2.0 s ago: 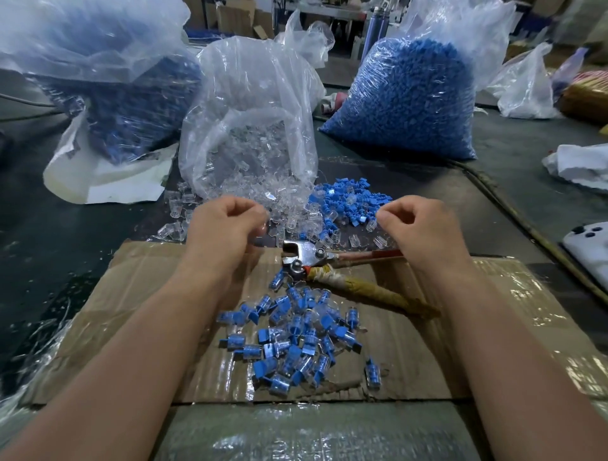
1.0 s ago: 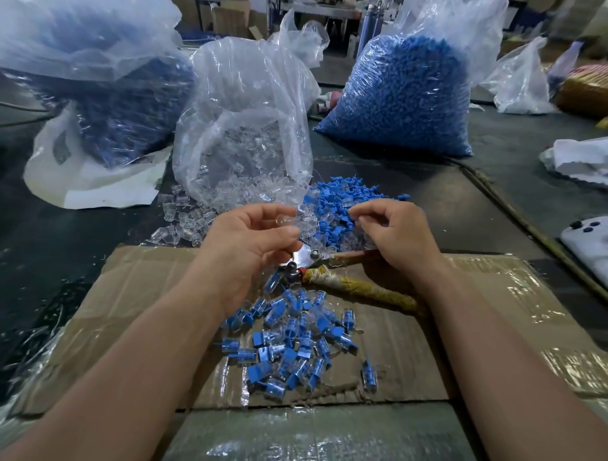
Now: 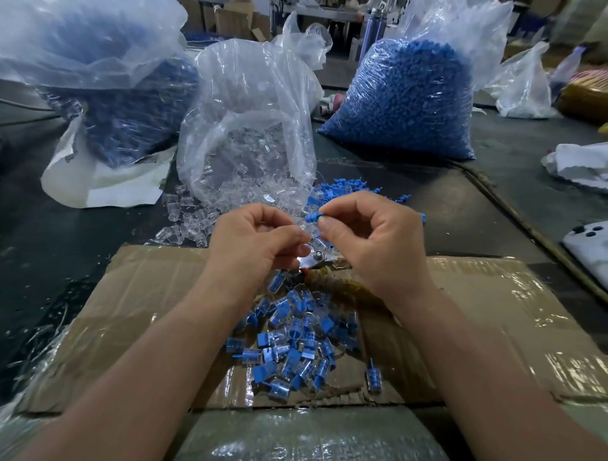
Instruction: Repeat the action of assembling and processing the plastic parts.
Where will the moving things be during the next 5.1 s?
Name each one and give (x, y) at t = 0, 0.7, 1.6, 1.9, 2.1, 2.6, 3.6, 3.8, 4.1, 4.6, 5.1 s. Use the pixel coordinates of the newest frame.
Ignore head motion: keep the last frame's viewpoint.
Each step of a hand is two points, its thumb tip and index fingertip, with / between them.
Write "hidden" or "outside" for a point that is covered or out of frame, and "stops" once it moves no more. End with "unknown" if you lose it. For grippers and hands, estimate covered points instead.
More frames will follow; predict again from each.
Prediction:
pliers with taped handles: (333, 278) (333, 278) (333, 278) (333, 278) (333, 278) (333, 278) (332, 275) (333, 271) (345, 255) (345, 227) (340, 232)
small blue plastic insert: (313, 218) (312, 230) (319, 240) (319, 239) (319, 242) (318, 242) (298, 215) (298, 216) (294, 212) stops
clear plastic housing: (304, 229) (306, 232) (312, 242) (313, 241) (314, 243) (313, 243) (294, 221) (294, 222) (290, 217) stops
left hand: (307, 229)/(297, 224) (310, 236)/(308, 230) (316, 249)/(316, 241) (319, 250)/(315, 239) (317, 252)/(315, 240) (318, 250)/(314, 239) (297, 224)/(291, 217) (298, 225)/(292, 219) (293, 222)/(289, 214) (291, 219)/(291, 212) (288, 218)/(290, 215)
right hand: (317, 217)/(316, 211) (301, 242)/(303, 215) (314, 249)/(308, 218) (314, 256)/(309, 226) (313, 254)/(307, 220) (313, 251)/(306, 217) (338, 298)/(329, 262) (337, 282)/(336, 274) (351, 253)/(350, 254) (336, 236)/(342, 236) (329, 240)/(342, 246)

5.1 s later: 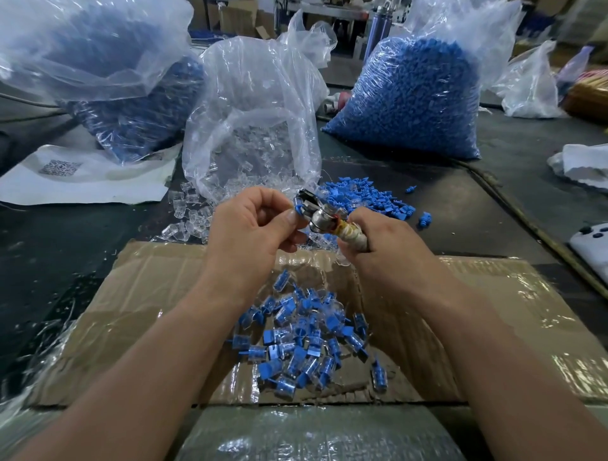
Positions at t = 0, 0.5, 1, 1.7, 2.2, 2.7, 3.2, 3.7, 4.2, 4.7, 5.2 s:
pliers with taped handles: (346, 230) (345, 230) (356, 257) (347, 271) stops
small blue plastic insert: (298, 206) (296, 207) (327, 247) hidden hidden hidden hidden hidden hidden hidden hidden
clear plastic housing: (295, 212) (294, 213) (322, 238) hidden hidden hidden hidden hidden hidden hidden hidden
left hand: (294, 215)/(297, 212) (291, 217)/(294, 212) (322, 248)/(322, 235) (275, 225)/(278, 204) (284, 235)/(287, 220) (293, 232)/(298, 204) (305, 231)/(302, 204) (305, 223)/(300, 222) (302, 225)/(302, 224) (302, 225)/(307, 216) (309, 232)/(322, 222)
right hand: (335, 238)/(348, 244) (336, 236)/(341, 240) (348, 268)/(342, 258) (335, 260)/(343, 246) (374, 208)/(378, 223) (342, 240)/(343, 249) (347, 235)/(341, 247) (341, 235)/(345, 249) (332, 237)/(343, 243) (316, 226)/(314, 220) (302, 236)/(311, 213)

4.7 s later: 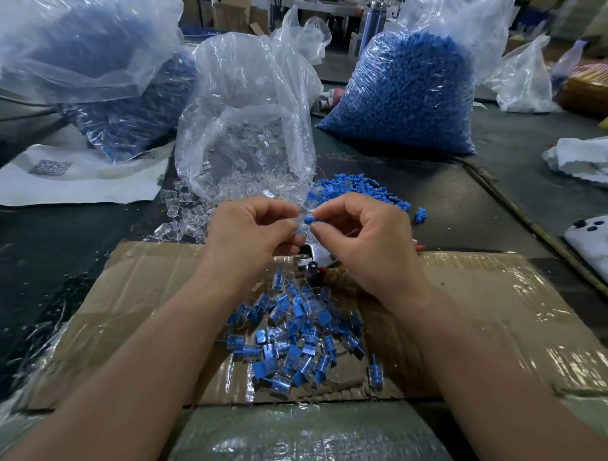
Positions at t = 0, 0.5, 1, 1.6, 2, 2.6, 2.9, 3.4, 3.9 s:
pliers with taped handles: (330, 273) (330, 273) (330, 273) (330, 273) (330, 273) (330, 273) (330, 273) (342, 273) (346, 257)
small blue plastic insert: (310, 221) (312, 225) (308, 222) (313, 222) (313, 226) (313, 227) (313, 227) (299, 211) (294, 208)
clear plastic housing: (300, 222) (305, 226) (303, 223) (307, 224) (308, 227) (307, 228) (308, 228) (294, 215) (289, 213)
left hand: (296, 222)/(300, 213) (303, 229)/(315, 219) (306, 228)/(304, 222) (308, 237)/(311, 223) (309, 237)/(310, 227) (309, 238)/(308, 228) (310, 235)/(307, 229) (295, 220)/(293, 214) (290, 214)/(289, 210)
right hand: (309, 223)/(307, 217) (296, 233)/(304, 210) (300, 237)/(297, 208) (306, 230)/(304, 200) (309, 231)/(303, 209) (309, 229)/(303, 210) (307, 229)/(302, 210) (348, 301)/(338, 254) (358, 264)/(352, 262)

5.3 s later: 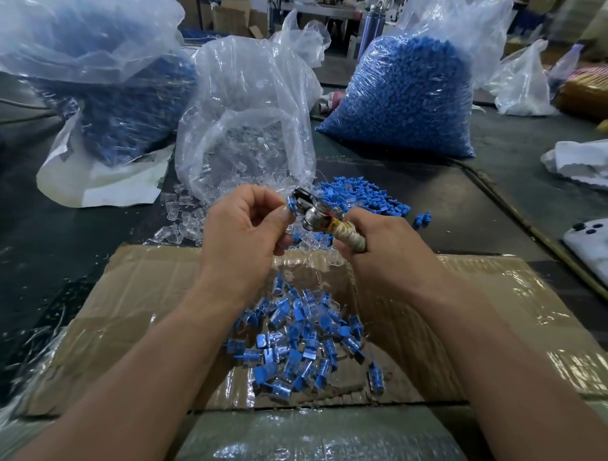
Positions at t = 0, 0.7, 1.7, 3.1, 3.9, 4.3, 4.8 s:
pliers with taped handles: (342, 229) (342, 233) (335, 264) (336, 271) stops
clear plastic housing: hidden hidden hidden (274, 244) (282, 234) (290, 228) (290, 228)
left hand: (287, 210)/(290, 207) (281, 208)/(283, 208) (273, 236)/(296, 220) (280, 237)/(283, 236) (286, 227)/(284, 210) (295, 226)/(299, 221) (294, 238)/(297, 223)
right hand: (334, 241)/(348, 243) (338, 250)/(339, 241) (320, 276)/(325, 239) (358, 213)/(365, 226) (345, 228)/(335, 225) (333, 230)/(323, 230) (343, 229)/(349, 250)

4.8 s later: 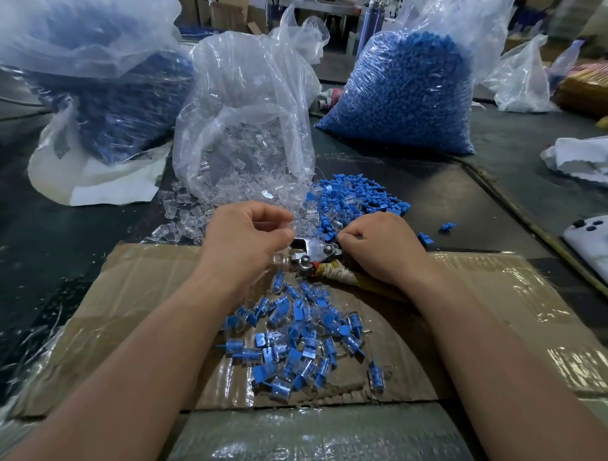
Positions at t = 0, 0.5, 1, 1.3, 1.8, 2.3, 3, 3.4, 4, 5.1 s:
pliers with taped handles: (336, 269) (336, 269) (336, 269) (336, 269) (336, 269) (336, 269) (336, 269) (336, 269) (342, 271) (340, 223)
small blue plastic insert: hidden (348, 209) (313, 223) (310, 226) (310, 224) (309, 227) (313, 228) (314, 231) (286, 207) (287, 198)
clear plastic housing: (289, 226) (297, 227) (306, 227) (303, 227) (304, 225) (303, 228) (306, 229) (308, 232) (282, 213) (284, 204)
left hand: (293, 236)/(296, 221) (297, 234)/(296, 223) (307, 236)/(305, 222) (307, 234)/(306, 221) (304, 237)/(305, 222) (310, 237)/(304, 228) (309, 238)/(309, 229) (311, 239)/(309, 231) (284, 214)/(283, 212) (283, 203)/(283, 201)
right hand: (343, 227)/(348, 248) (335, 215)/(336, 187) (309, 225)/(306, 203) (303, 232)/(304, 207) (302, 235)/(300, 214) (298, 239)/(299, 216) (308, 228)/(303, 211) (307, 231)/(304, 215) (351, 298)/(342, 249) (338, 239)/(339, 234)

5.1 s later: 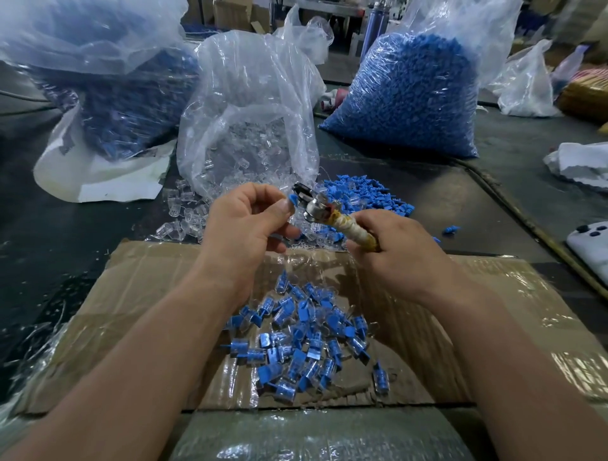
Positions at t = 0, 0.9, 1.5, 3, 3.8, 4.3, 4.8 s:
pliers with taped handles: (346, 224) (338, 225) (347, 260) (345, 266) stops
small blue plastic insert: (294, 199) (287, 196) (316, 255) hidden hidden hidden hidden
clear plastic housing: (290, 204) (284, 201) (312, 248) hidden hidden hidden hidden
left hand: (289, 204)/(289, 201) (284, 202)/(288, 202) (318, 247)/(315, 245) (291, 240)/(291, 195) (280, 236)/(275, 227) (282, 216)/(281, 205) (297, 233)/(295, 206)
right hand: (343, 240)/(345, 235) (330, 240)/(345, 242) (340, 270)/(339, 260) (344, 251)/(338, 242) (348, 231)/(331, 235) (351, 235)/(339, 244) (347, 226)/(346, 233)

